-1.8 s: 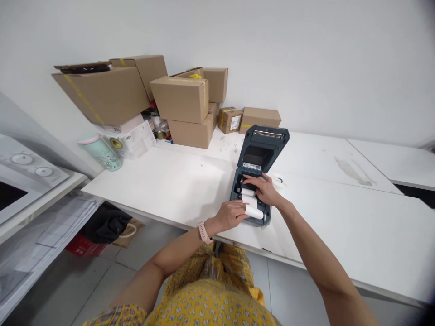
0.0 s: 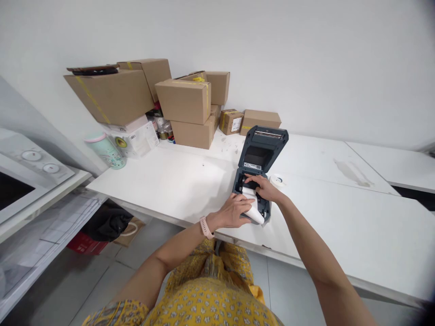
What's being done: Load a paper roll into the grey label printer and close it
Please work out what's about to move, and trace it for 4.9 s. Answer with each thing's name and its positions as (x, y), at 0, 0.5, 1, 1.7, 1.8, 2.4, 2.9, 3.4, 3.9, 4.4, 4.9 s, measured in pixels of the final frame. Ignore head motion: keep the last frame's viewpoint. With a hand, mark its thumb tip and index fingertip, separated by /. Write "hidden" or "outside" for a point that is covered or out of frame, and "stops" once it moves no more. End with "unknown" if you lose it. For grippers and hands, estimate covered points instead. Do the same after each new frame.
grey label printer with hinged lid: (256, 170) (256, 170) (256, 170) (256, 171) (256, 172) (253, 190) (253, 191) (253, 190) (253, 190) (253, 190) (256, 188)
left hand: (251, 220)/(249, 213) (253, 220)/(257, 202) (251, 218)/(256, 209) (251, 230)/(248, 231) (249, 231)/(248, 233) (243, 217)/(244, 203) (245, 196)/(236, 182) (241, 213)/(243, 221) (254, 225)/(248, 236) (235, 209)/(230, 198) (236, 190)/(235, 180)
right hand: (260, 191)/(245, 183) (260, 190)/(246, 183) (259, 190)/(246, 183) (294, 120)/(280, 125) (292, 127)/(275, 133) (262, 205)/(262, 194) (262, 204)/(273, 191) (270, 209)/(259, 200) (271, 211)/(259, 202) (255, 205)/(252, 196) (281, 202)/(279, 184)

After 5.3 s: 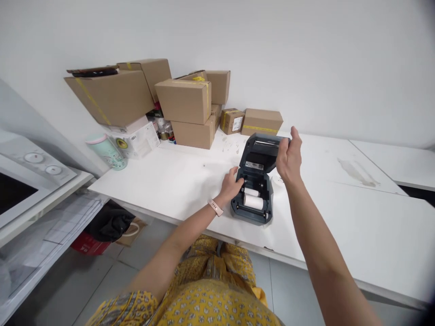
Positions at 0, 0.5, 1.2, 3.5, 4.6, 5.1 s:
grey label printer with hinged lid: (257, 176) (257, 172) (257, 172) (257, 172) (258, 170) (256, 188)
narrow white paper roll: (252, 195) (252, 193) (253, 191) hidden (286, 206) (286, 206)
wide white label roll: (281, 181) (281, 181) (281, 181) hidden (253, 187) hidden
left hand: (244, 179)/(240, 167) (245, 189)/(239, 175) (243, 194)/(241, 173) (240, 190)/(240, 173) (249, 228)/(260, 215) (247, 222)/(251, 224)
right hand: (286, 138)/(293, 125) (257, 187)/(250, 186) (258, 197)/(247, 192) unknown

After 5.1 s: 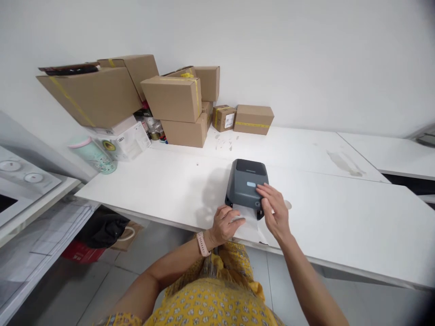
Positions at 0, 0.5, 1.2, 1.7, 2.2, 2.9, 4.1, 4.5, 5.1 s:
grey label printer with hinged lid: (247, 186) (247, 188) (247, 188) (248, 185) (247, 188) (247, 187) (247, 188) (251, 174) (250, 169)
left hand: (241, 220)/(244, 221) (242, 227)/(244, 221) (243, 198)/(241, 191) (244, 196)/(244, 185) (235, 207)/(232, 205) (245, 220)/(240, 231) (232, 199)/(229, 186) (229, 169)/(227, 161) (233, 186)/(230, 175)
right hand: (265, 200)/(257, 189) (258, 209)/(254, 200) (254, 196)/(249, 196) (253, 195)/(251, 192) (264, 199)/(264, 188) (262, 201)/(253, 193) (268, 209)/(270, 193) (273, 155)/(282, 136) (267, 148)/(267, 141)

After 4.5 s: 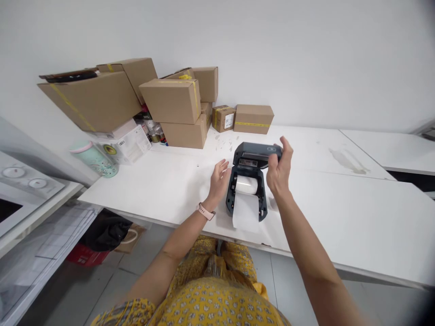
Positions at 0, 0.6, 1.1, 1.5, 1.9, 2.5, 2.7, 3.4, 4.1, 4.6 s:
narrow white paper roll: (280, 201) (280, 201) (280, 201) (280, 201) (280, 201) (280, 201) (280, 199) (308, 199) (246, 190) (248, 189)
wide white label roll: (247, 186) (247, 186) (243, 184) (275, 172) (294, 166) (277, 176) stops
left hand: (229, 171)/(227, 162) (234, 188)/(230, 176) (232, 189)/(233, 186) (233, 188)/(235, 187) (232, 188)/(234, 188) (233, 189)/(235, 188) (233, 188)/(235, 188) (233, 188)/(234, 189) (237, 186)/(233, 180) (234, 186)/(239, 189)
right hand: (273, 156)/(282, 137) (267, 149)/(267, 142) (242, 193)/(235, 175) (277, 181)/(264, 161) (287, 167)/(292, 158) (286, 190)/(285, 186) (280, 204)/(274, 195) (313, 201)/(294, 204) (251, 190)/(245, 193) (253, 188)/(245, 189)

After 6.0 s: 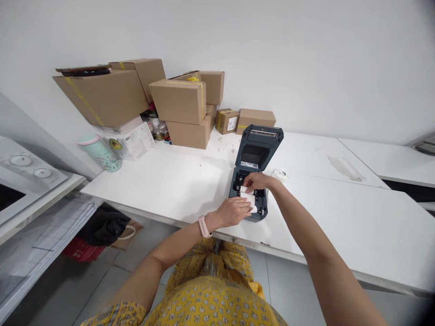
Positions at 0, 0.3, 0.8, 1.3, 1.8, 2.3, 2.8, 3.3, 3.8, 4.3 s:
grey label printer with hinged lid: (253, 170) (253, 170) (253, 170) (253, 170) (253, 170) (249, 189) stops
left hand: (251, 215)/(253, 211) (250, 215)/(253, 212) (248, 214)/(252, 213) (250, 216)/(252, 215) (247, 221)/(252, 222) (245, 220)/(249, 215) (246, 215)/(246, 202) (242, 210)/(242, 223) (248, 217)/(243, 226) (226, 203)/(227, 196)
right hand: (248, 193)/(245, 189) (247, 193)/(245, 189) (246, 191)/(242, 186) (246, 191)/(242, 186) (288, 127)/(277, 127) (263, 204)/(256, 194) (263, 204)/(260, 193) (272, 212)/(264, 197) (264, 208)/(257, 198) (253, 203)/(249, 194)

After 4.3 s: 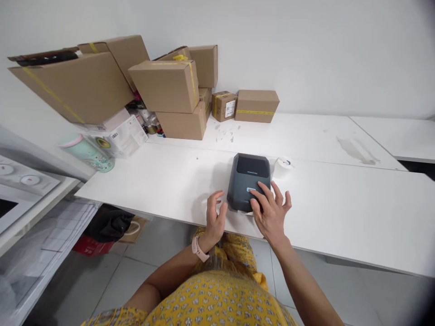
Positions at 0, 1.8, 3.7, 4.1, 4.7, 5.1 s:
grey label printer with hinged lid: (250, 183) (250, 183) (250, 183) (250, 183) (250, 183) (252, 166)
wide white label roll: (283, 168) (283, 168) (249, 175) (247, 178) (245, 182) (247, 182)
left hand: (224, 203)/(224, 195) (233, 182)/(237, 172) (232, 179)/(235, 167) (232, 179)/(233, 167) (240, 222)/(254, 207) (246, 212)/(251, 211)

